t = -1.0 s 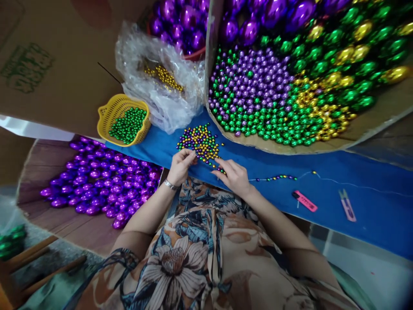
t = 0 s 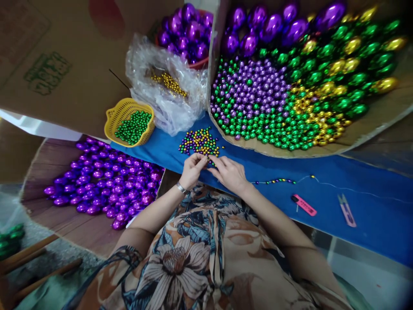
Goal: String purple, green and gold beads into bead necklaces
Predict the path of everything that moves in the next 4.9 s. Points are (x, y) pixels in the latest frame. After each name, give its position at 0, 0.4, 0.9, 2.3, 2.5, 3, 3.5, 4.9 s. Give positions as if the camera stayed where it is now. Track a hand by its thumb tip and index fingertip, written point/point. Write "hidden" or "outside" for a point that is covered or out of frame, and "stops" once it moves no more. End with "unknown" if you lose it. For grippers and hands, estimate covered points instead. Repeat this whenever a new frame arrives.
string of small multicolored beads: (276, 181) (258, 172) (282, 181) (277, 179) stops
long beading needle: (208, 160) (186, 151) (205, 159) (215, 170) (215, 170) (225, 158) (216, 157) (216, 156)
left hand: (209, 158)/(206, 161) (190, 150)/(187, 153) (205, 156)/(203, 159) (205, 171)/(208, 165) (207, 172)/(211, 166) (217, 173)/(223, 165) (206, 163)/(207, 158) (211, 158)/(212, 152)
right hand: (210, 169)/(211, 158) (258, 173)/(258, 171) (220, 174)/(219, 169) (225, 180)/(218, 173) (225, 180)/(219, 173) (231, 169)/(227, 160) (224, 167)/(219, 160) (222, 166)/(218, 157)

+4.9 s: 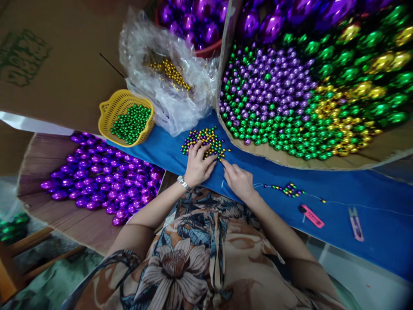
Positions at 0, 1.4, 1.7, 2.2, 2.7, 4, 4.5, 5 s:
left hand: (215, 162)/(216, 156) (219, 163)/(220, 156) (220, 162)/(221, 154) (217, 159)/(218, 152) (217, 159)/(218, 152) (212, 165)/(214, 159) (219, 156)/(222, 150) (220, 159)/(223, 154)
right hand: (226, 170)/(222, 160) (232, 175)/(227, 166) (230, 173)/(227, 163) (229, 172)/(225, 163) (228, 171)/(225, 161) (225, 175)/(222, 166) (232, 170)/(231, 162) (226, 166)/(228, 155)

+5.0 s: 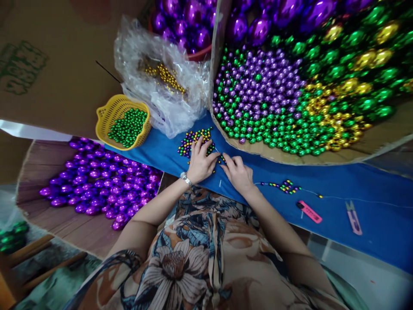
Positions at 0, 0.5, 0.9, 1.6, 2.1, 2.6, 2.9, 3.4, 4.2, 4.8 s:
string of small multicolored beads: (285, 187) (284, 187) (285, 187) (284, 187) (284, 187) (284, 187) (283, 187) (284, 187) (279, 188) (295, 192)
long beading needle: (220, 154) (222, 165) (223, 168) (215, 167) (214, 166) (215, 166) (215, 165) (218, 166) (215, 165) (229, 162)
left hand: (216, 158)/(220, 153) (213, 165)/(216, 160) (215, 168)/(219, 163) (205, 167)/(207, 161) (205, 167)/(208, 161) (206, 166)/(209, 161) (208, 167)/(210, 161) (209, 167)/(212, 161) (218, 165)/(216, 162) (237, 165)/(229, 161)
right hand: (223, 166)/(224, 155) (231, 181)/(229, 171) (228, 179)/(227, 169) (223, 178)/(220, 169) (222, 178)/(219, 169) (224, 176)/(219, 169) (225, 176)/(219, 169) (219, 176)/(219, 162) (226, 184)/(228, 166) (246, 186)/(248, 169)

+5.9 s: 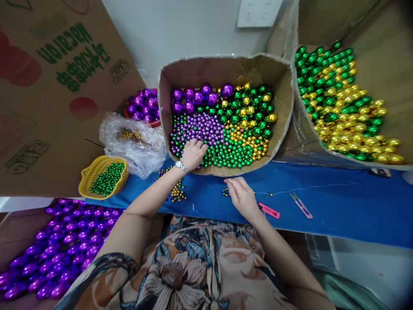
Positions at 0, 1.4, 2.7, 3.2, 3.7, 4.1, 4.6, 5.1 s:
long beading needle: (223, 178) (232, 169) (226, 168) (225, 170) (226, 164) (234, 167) (234, 164) (226, 167)
medium lilac bead: hidden (235, 176) (233, 178) (230, 180) (233, 180) (239, 183) (240, 181) (234, 183)
large green bead: hidden hidden (215, 147) (216, 159) (229, 173) (236, 175) (237, 172) (230, 175)
medium gold bead: hidden hidden hidden hidden hidden hidden (234, 146) (221, 158)
left hand: (205, 151)/(208, 152) (226, 122)/(227, 116) (213, 143)/(217, 139) (222, 161)/(221, 154) (224, 150)/(227, 151) (241, 138)/(244, 138) (235, 143)/(237, 142) (221, 157)/(222, 152)
right hand: (229, 185)/(224, 181) (237, 182)/(231, 178) (236, 185)/(232, 181) (233, 185)/(229, 182) (235, 186)/(231, 183) (242, 188)/(237, 184) (243, 188)/(238, 185) (237, 190)/(233, 186)

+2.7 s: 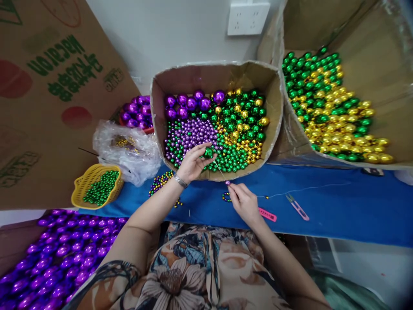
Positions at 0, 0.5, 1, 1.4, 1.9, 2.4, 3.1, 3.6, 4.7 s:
string of small multicolored beads: (226, 197) (226, 197) (226, 197) (228, 196) (229, 198) (226, 197) (242, 198) (243, 197) (228, 196)
long beading needle: (221, 172) (220, 175) (221, 169) (229, 172) (229, 169) (220, 171) (211, 185) (209, 178) (231, 188)
medium lilac bead: (228, 183) (226, 185) (228, 184) (234, 187) (236, 186) (230, 187) (220, 198) hidden hidden
large green bead: (208, 152) (210, 164) (224, 177) (231, 180) (232, 177) (225, 180) (216, 192) (219, 200) (209, 198)
medium gold bead: hidden hidden hidden hidden (228, 151) (215, 163) (213, 187) (215, 197) hidden
left hand: (207, 149)/(210, 145) (215, 166)/(214, 159) (217, 155)/(221, 156) (236, 142)/(238, 142) (228, 148)/(230, 147) (215, 162)/(216, 157) (213, 184)/(213, 182) (211, 187)/(209, 186) (233, 206)/(236, 183)
right hand: (231, 189)/(227, 186) (228, 190)/(224, 187) (230, 191)/(226, 187) (237, 193)/(232, 189) (238, 193)/(234, 190) (232, 195)/(228, 191) (223, 202)/(222, 198) (225, 201)/(221, 193) (233, 196)/(230, 194)

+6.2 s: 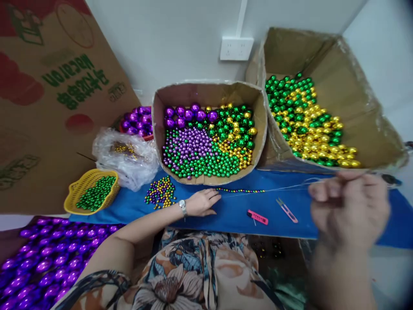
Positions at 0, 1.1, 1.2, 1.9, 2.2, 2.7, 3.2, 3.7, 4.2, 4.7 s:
string of small multicolored beads: (232, 190) (219, 185) stops
long beading needle: hidden (219, 176) (219, 177) (219, 184) (220, 185) (219, 188) (219, 188) (210, 179) (218, 177) (218, 175)
jumbo purple bead: (212, 117) (201, 153) (201, 153) (210, 172) (209, 173) (208, 177) (207, 178) (216, 184) (223, 185) (225, 184)
left hand: (218, 211)/(222, 200) (196, 148)/(199, 150) (196, 149)/(198, 150) (211, 175)/(208, 162) (209, 175)/(209, 165) (212, 182)/(211, 166) (209, 180)/(211, 167) (211, 184)/(215, 170) (215, 163)/(217, 160) (212, 163)/(214, 160)
right hand: (355, 180)/(345, 179) (231, 190)/(226, 187) (230, 191)/(226, 187) (226, 193)/(221, 191) (225, 194)/(221, 192) (226, 196)/(221, 194) (225, 197)/(220, 195) (225, 196)/(220, 196) (231, 196)/(227, 197) (234, 196)/(229, 196)

